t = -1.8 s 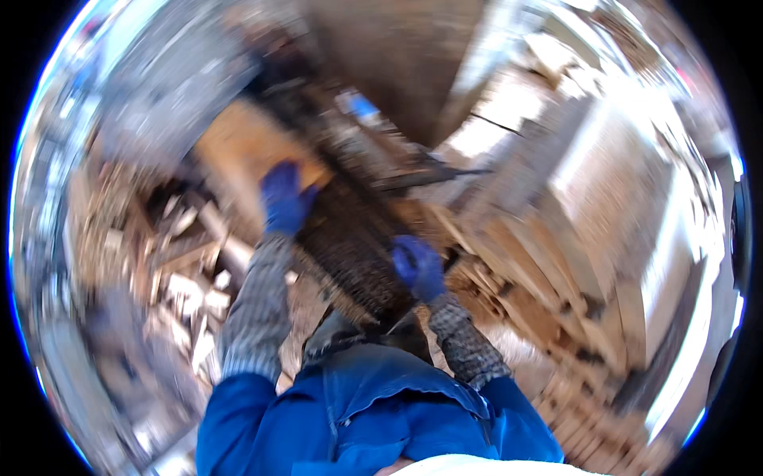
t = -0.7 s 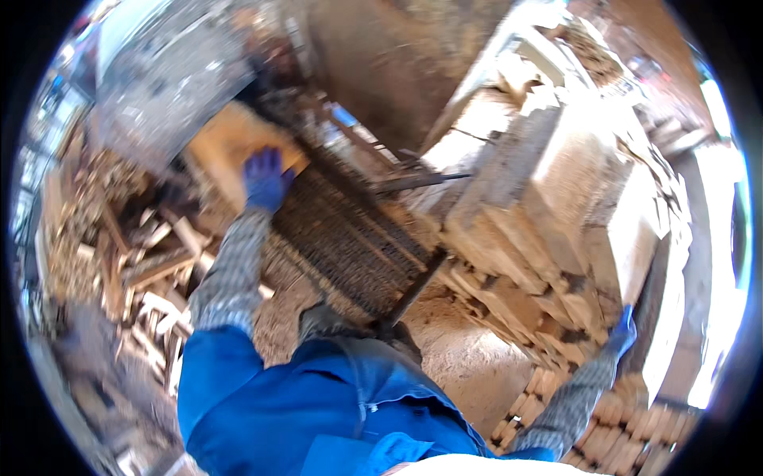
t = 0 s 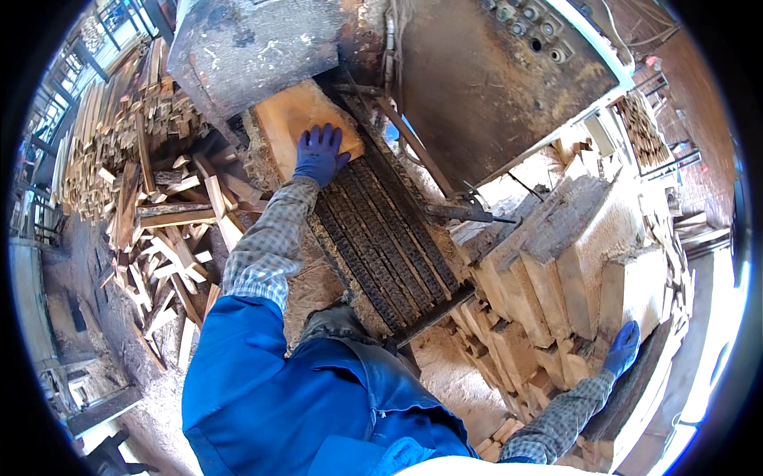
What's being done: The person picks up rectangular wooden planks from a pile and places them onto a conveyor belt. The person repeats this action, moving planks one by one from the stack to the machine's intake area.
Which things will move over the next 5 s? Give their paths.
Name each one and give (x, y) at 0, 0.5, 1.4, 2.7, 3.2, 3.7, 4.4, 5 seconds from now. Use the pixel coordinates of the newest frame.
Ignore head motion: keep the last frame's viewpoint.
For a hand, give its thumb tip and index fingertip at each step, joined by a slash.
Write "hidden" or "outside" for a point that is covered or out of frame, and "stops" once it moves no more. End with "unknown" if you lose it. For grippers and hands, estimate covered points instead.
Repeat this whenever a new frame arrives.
short wooden plank: (304, 129) (300, 123) (292, 114) (282, 106) (282, 106) (282, 106) (282, 106) hidden
wide flat wooden plank: (632, 294) (632, 294) (632, 291) (614, 311) (600, 314) (500, 332) (365, 234) (332, 185)
left hand: (349, 153)/(339, 127) (345, 145)/(335, 120) (329, 127)/(320, 104) (615, 299)/(617, 254) (595, 289)/(594, 245) (476, 264)/(484, 221) (301, 146)/(291, 127) (282, 177)/(270, 170)
right hand: (631, 323)/(635, 321) (633, 325)/(636, 324) (632, 330)/(637, 328) (649, 276)/(650, 282) (647, 314)/(643, 319) (585, 394)/(583, 389) (431, 312)/(418, 319) (373, 239)/(360, 250)

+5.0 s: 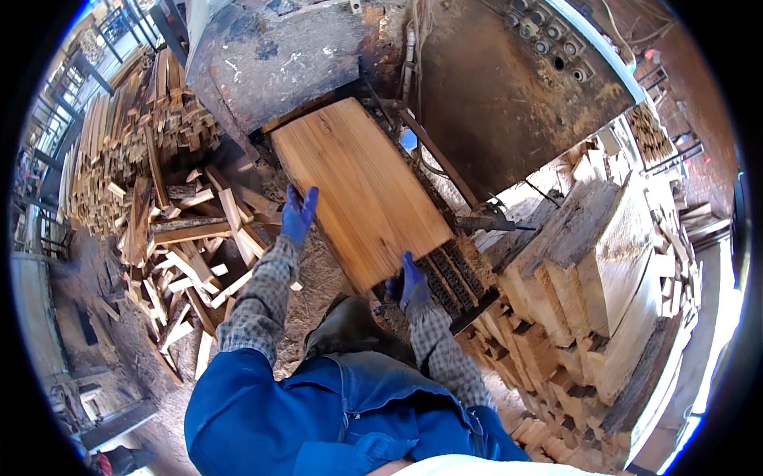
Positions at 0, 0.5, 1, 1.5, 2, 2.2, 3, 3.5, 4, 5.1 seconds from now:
wide flat wooden plank: (361, 193) (351, 167) (337, 142) stops
thick bark-edged plank: (647, 381) (647, 381) (647, 381) (649, 386) (648, 386) (626, 384) (482, 309) (416, 277) (412, 251) (423, 235)
left hand: (313, 186)/(298, 179) (400, 274)/(405, 248) (500, 371)/(512, 357) (637, 418)/(633, 395) (658, 370)/(645, 360) (615, 356)/(608, 347) (364, 295)/(396, 305) (327, 258)/(337, 262) (334, 218)/(339, 216) (452, 303)/(459, 286)
right hand: (411, 250)/(397, 260) (425, 267)/(418, 267) (546, 461)/(543, 457) (630, 439)/(622, 444) (616, 435)/(612, 439) (589, 464)/(608, 458) (388, 242)/(431, 244) (511, 276)/(529, 276) (478, 308)/(470, 324) (537, 435)/(534, 431)

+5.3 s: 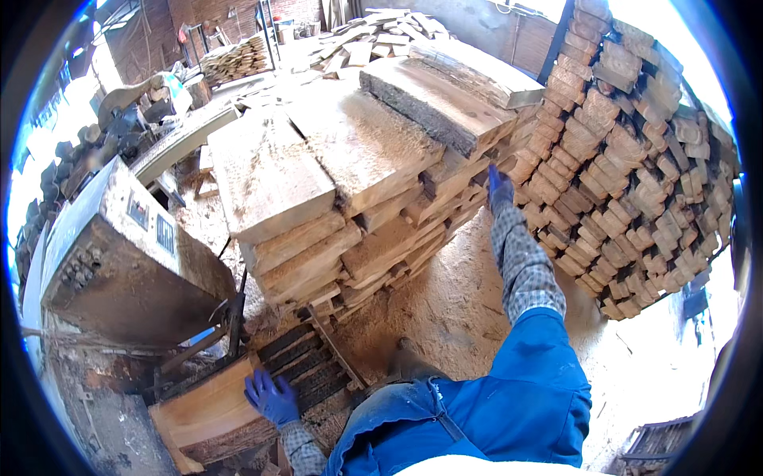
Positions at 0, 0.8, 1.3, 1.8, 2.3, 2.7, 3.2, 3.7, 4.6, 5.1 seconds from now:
thick bark-edged plank: (217, 414) (207, 408) (208, 407) (205, 419) (207, 421) (207, 421) (207, 421) (186, 437) (181, 440) (178, 422)
thick knotted wooden plank: (436, 105) (428, 111) (394, 128) (383, 139) (395, 190) (409, 184) (360, 282) (295, 380) (272, 397) (254, 393)
left hand: (280, 379)/(263, 370) (265, 391)/(253, 384) (261, 396)/(246, 385) (256, 393)/(243, 386) (355, 303)/(335, 282) (396, 243)/(380, 236) (309, 341)/(294, 328) (218, 428)/(212, 434) (222, 440)/(222, 443) (221, 453)/(224, 450)
right hand: (489, 165)/(489, 176) (510, 111)/(517, 113) (464, 157)/(456, 162) (430, 130)/(420, 140) (441, 226)/(440, 217) (493, 175)/(464, 180) (480, 183)/(456, 184) (383, 309)/(374, 310) (349, 333)/(351, 335) (347, 345)/(338, 324)

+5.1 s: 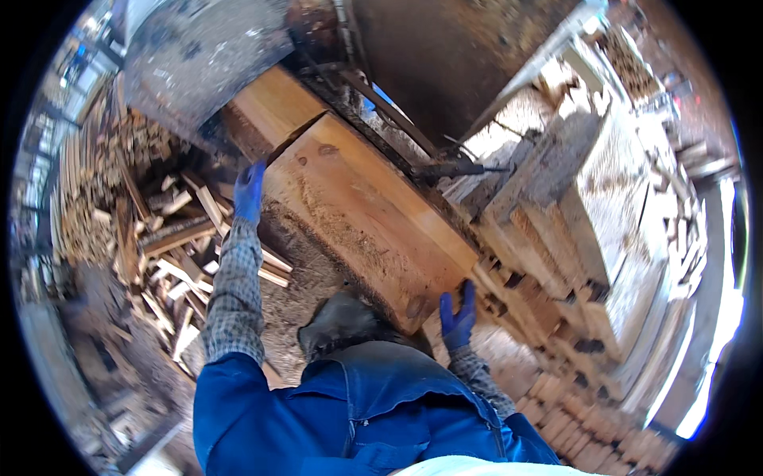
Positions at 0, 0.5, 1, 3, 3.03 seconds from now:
thick knotted wooden plank: (370, 220) (378, 207) (350, 194) stops
left hand: (248, 166)/(252, 167) (228, 166)/(234, 166) (273, 203)/(248, 195) (417, 221)/(414, 193) (434, 218)/(432, 188)
right hand: (437, 293)/(455, 276) (391, 287)/(400, 261) (407, 248)/(425, 220) (576, 268)/(564, 253) (575, 267)/(563, 252)

